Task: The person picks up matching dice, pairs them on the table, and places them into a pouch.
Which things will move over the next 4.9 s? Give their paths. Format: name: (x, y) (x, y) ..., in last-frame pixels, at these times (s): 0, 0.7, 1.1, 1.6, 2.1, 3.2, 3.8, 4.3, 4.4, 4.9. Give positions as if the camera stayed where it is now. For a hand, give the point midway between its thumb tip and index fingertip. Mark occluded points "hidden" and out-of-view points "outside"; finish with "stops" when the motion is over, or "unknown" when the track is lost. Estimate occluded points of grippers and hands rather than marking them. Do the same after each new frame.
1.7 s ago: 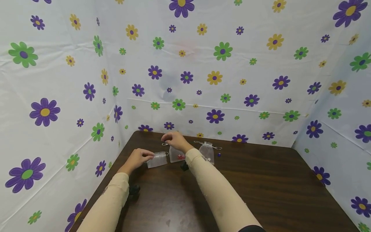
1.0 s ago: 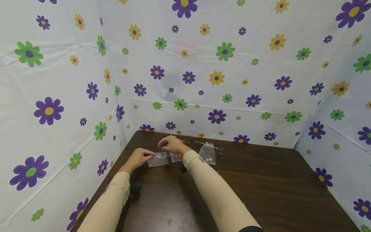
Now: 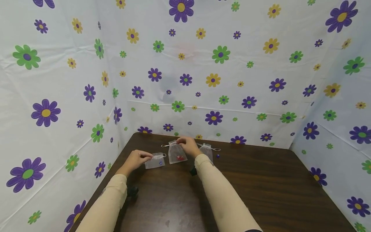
right hand: (177, 144) (203, 148) (215, 151) (217, 155) (217, 156) (219, 153) (217, 147) (211, 142) (210, 142) (202, 141)

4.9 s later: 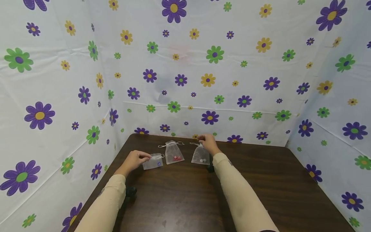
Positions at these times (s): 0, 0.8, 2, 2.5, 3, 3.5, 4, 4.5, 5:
left hand: (148, 160) (148, 160) (149, 160) (148, 160) (146, 152) (145, 147) (142, 150) (141, 153) (139, 154)
right hand: (198, 141) (178, 140) (153, 149) (153, 157) (154, 150) (155, 146) (158, 148) (163, 151) (167, 151)

